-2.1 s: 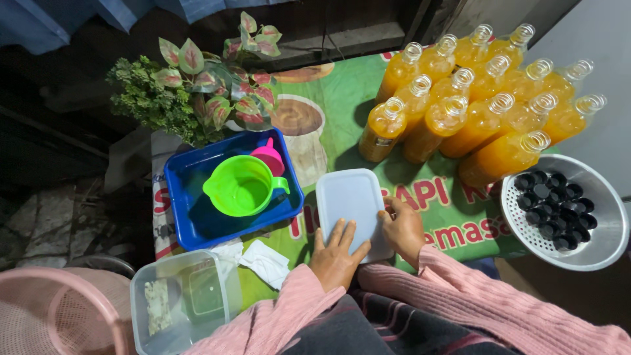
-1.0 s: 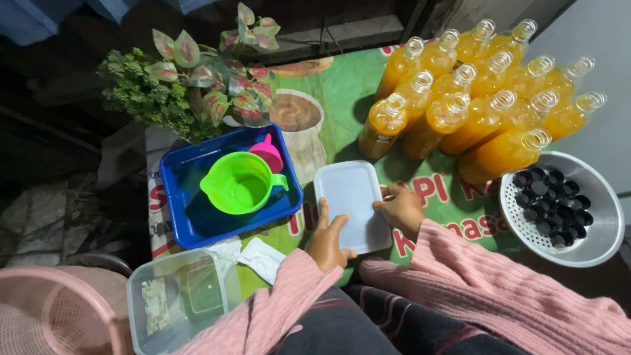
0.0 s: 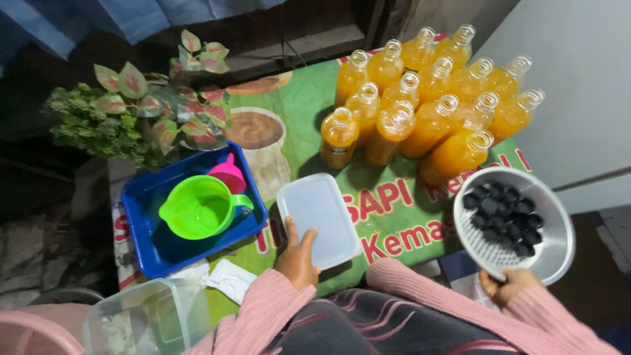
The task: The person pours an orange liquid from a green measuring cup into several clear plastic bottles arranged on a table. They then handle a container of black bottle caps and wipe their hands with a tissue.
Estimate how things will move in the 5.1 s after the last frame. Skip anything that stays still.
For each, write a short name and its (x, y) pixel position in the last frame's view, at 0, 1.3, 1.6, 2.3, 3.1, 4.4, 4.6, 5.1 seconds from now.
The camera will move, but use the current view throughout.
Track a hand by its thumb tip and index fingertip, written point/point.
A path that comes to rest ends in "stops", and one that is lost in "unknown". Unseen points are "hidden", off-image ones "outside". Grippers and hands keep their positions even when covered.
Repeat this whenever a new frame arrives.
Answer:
metal colander of black bottle caps: (513, 226) outside stops
left hand: (314, 271)/(315, 233) (324, 222)/(309, 180) (335, 230)/(328, 186) (349, 215)/(332, 180) (385, 225)/(378, 189) (379, 233)/(371, 202) (379, 239)/(370, 208) (387, 239)/(385, 207)
right hand: (542, 269)/(529, 276) (347, 215)/(381, 176) (343, 224)/(376, 181) (364, 214)/(379, 173) (392, 223)/(397, 185) (397, 227)/(406, 190) (395, 231)/(405, 194) (394, 231)/(405, 190)

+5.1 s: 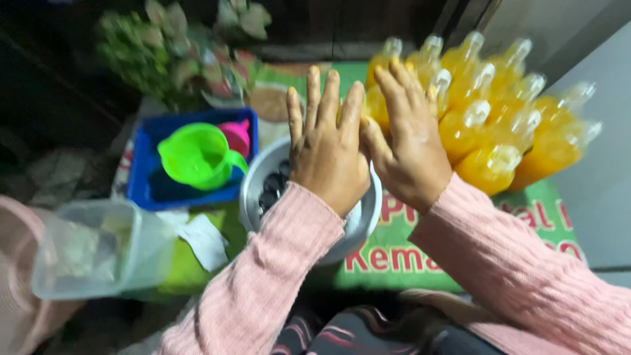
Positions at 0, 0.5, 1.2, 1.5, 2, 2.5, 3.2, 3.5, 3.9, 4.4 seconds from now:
left hand: (356, 135)/(356, 85) (363, 109)/(375, 27) (339, 114)/(340, 24) (323, 101)/outside (304, 117)/(298, 8) (343, 137)/(310, 3) outside outside outside unknown
right hand: (364, 124)/(383, 70) (375, 91)/(403, 14) (346, 94)/(378, 2) (331, 87)/outside (316, 103)/(354, 18) (348, 119)/(422, 24) outside outside unknown

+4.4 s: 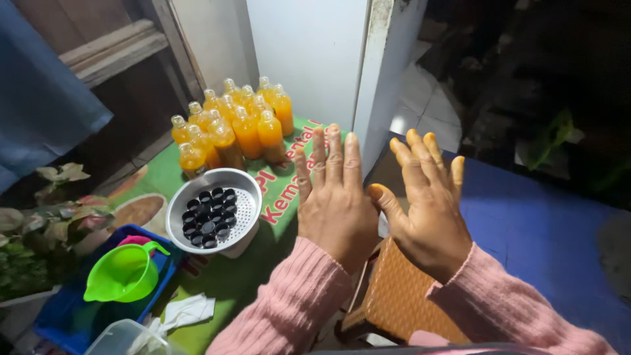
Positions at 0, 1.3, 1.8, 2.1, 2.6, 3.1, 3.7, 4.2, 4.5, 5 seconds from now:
left hand: (364, 190)/(346, 133) (378, 174)/(330, 123) (407, 177)/(366, 125) (422, 183)/(384, 130) (537, 189)/(516, 133) outside (560, 272)/(532, 261) (448, 292)/(387, 260) (408, 270)/(336, 236) (283, 220)/(198, 180)
right hand: (373, 191)/(394, 141) (380, 169)/(389, 117) (408, 170)/(405, 116) (429, 175)/(422, 117) (560, 183)/(534, 115) outside (579, 253)/(550, 179) (469, 275)/(455, 193) (415, 258)/(407, 176) (285, 213)/(284, 143)

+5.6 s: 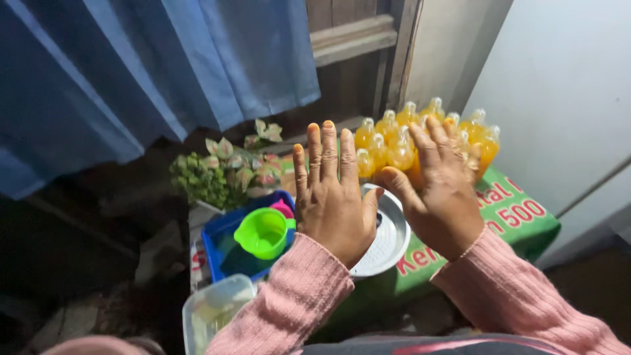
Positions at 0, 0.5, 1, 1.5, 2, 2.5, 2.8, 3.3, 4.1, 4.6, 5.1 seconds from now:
left hand: (380, 191)/(342, 129) (381, 132)/(358, 77) (374, 122)/(356, 66) (360, 117)/(345, 64) (374, 107)/(355, 56) (402, 100)/(383, 56) (401, 102)/(383, 60) (391, 112)/(378, 69) (384, 118)/(371, 85) (387, 127)/(378, 92) (397, 129)/(387, 93)
right hand: (384, 174)/(413, 125) (381, 129)/(402, 90) (375, 117)/(396, 79) (360, 110)/(382, 72) (375, 103)/(391, 68) (408, 98)/(419, 63) (405, 102)/(413, 69) (399, 110)/(408, 77) (389, 117)/(397, 86) (394, 123)/(402, 93) (404, 124)/(414, 92)

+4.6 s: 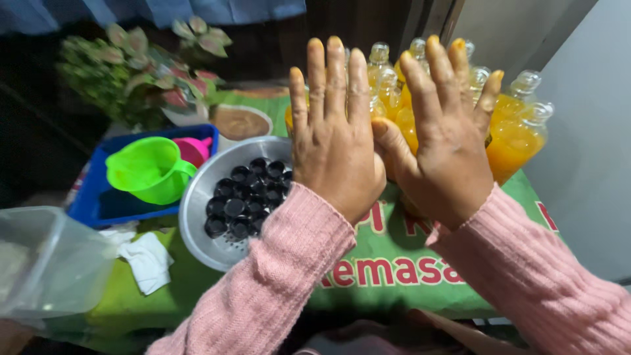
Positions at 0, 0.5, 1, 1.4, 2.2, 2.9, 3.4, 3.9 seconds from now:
metal colander of black bottle caps: (248, 202) (248, 202) (248, 202) (248, 202) (248, 202) (229, 194) (314, 190) (378, 258)
left hand: (363, 130)/(350, 49) (378, 140)/(367, 55) (394, 143)/(360, 67) (395, 163)/(365, 88) (375, 197)/(355, 124) (299, 214)/(290, 178) (327, 235)/(336, 228) (368, 330)/(383, 317)
right hand: (377, 125)/(407, 59) (393, 134)/(435, 60) (394, 134)/(438, 64) (397, 154)/(441, 86) (385, 184)/(428, 110) (361, 210)/(381, 148) (384, 220)/(403, 168) (401, 232)/(412, 182)

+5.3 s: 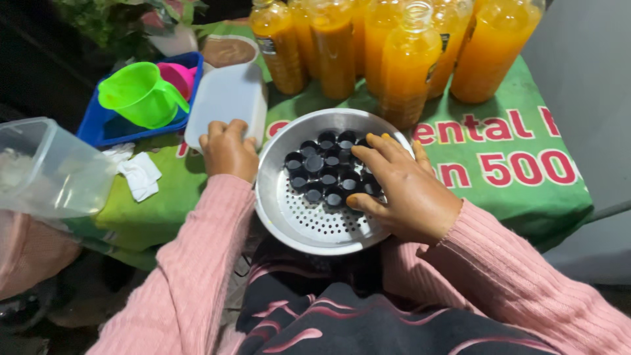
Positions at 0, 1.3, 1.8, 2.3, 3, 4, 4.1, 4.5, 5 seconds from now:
white lidded plastic box: (228, 105) (212, 118) stops
metal colander of black bottle caps: (335, 181) (335, 181) (351, 182) (352, 177) (416, 160) stops
clear bottle of orange drink: (408, 69) (408, 69) (421, 73) (418, 66) (325, 104) (291, 133) (293, 135) (293, 137) (297, 139)
left hand: (250, 142)/(245, 127) (343, 144)/(320, 111) (319, 166)/(303, 145) (313, 172)/(297, 155) (353, 154)/(298, 91) (329, 143)/(281, 105) (330, 147)/(286, 111) (333, 152)/(287, 111) (321, 161)/(286, 113)
right hand: (353, 204)/(358, 149) (433, 81)/(461, 48) (408, 79)/(464, 34) (419, 62)/(464, 18) (337, 85)/(349, 46) (292, 146)/(313, 87) (293, 150)/(315, 90) (294, 152)/(316, 92) (296, 158)/(319, 95)

